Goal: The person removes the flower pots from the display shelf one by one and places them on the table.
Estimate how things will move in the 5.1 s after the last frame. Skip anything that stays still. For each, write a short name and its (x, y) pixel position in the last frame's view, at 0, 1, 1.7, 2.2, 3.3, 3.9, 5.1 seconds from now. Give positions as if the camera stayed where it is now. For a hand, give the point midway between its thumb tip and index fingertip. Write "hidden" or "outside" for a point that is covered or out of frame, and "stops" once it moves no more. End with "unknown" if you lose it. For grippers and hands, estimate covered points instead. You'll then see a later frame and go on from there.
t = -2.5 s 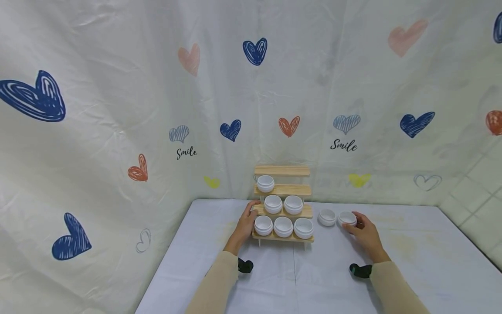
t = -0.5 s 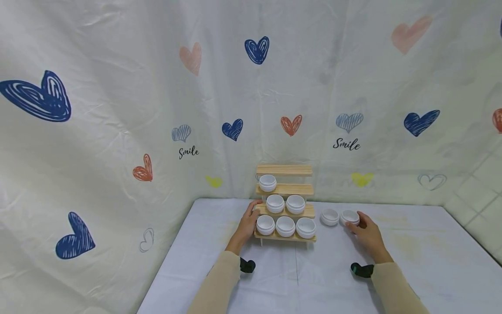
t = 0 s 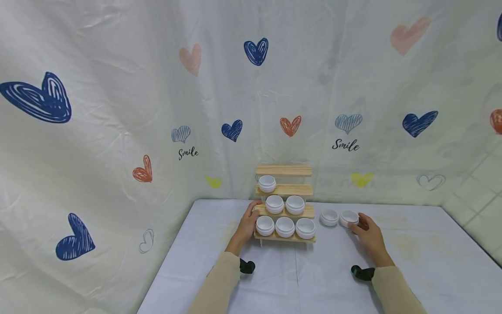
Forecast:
right hand: (363, 219) (371, 220) (341, 204) (315, 203) (305, 203) (303, 205) (302, 205)

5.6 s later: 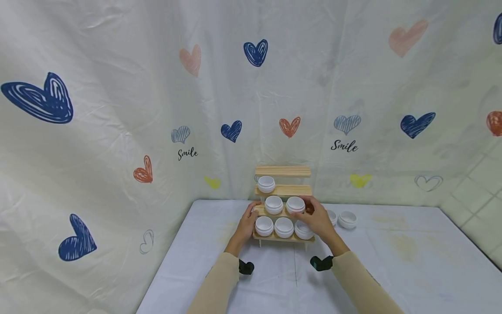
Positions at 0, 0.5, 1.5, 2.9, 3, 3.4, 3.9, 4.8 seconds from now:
small white round flower pot: (296, 206) (297, 206) (303, 203) (316, 212) (318, 213) (322, 216) (327, 220) (332, 228)
right hand: (302, 206) (303, 205) (309, 203) (323, 212) (324, 213) (328, 217) (333, 221) (339, 228)

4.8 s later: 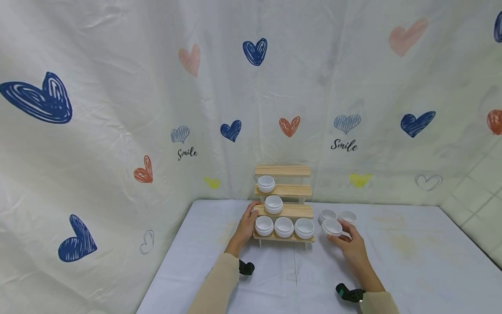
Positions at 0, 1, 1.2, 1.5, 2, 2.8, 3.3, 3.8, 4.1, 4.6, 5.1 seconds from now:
right hand: (339, 227) (341, 230) (341, 231) (341, 231) (340, 232) (340, 231) (340, 231) (342, 230) (345, 228) (351, 222) (332, 216)

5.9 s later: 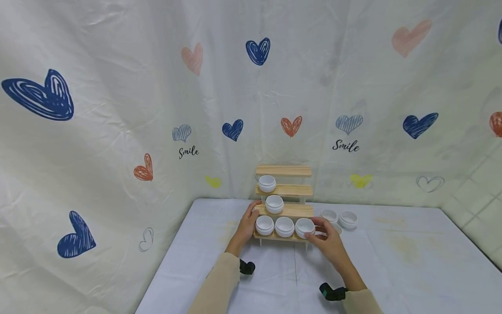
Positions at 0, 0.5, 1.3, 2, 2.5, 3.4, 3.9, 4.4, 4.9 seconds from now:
small white round flower pot: (304, 228) (305, 228) (306, 228) (307, 226) (312, 224) (320, 222) (327, 220) (334, 221) (340, 221)
right hand: (314, 226) (313, 229) (313, 229) (316, 227) (320, 225) (327, 223) (334, 222) (342, 222) (348, 221)

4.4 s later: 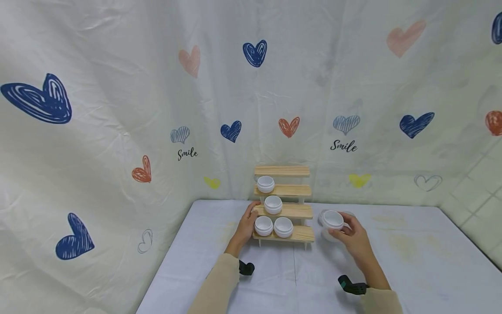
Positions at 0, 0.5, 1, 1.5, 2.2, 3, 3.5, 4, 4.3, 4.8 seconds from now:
small white round flower pot: (333, 221) (338, 221) (343, 222) (348, 223) (349, 227) (354, 230) stops
right hand: (340, 222) (346, 221) (351, 223) (355, 225) (356, 228) (362, 231) stops

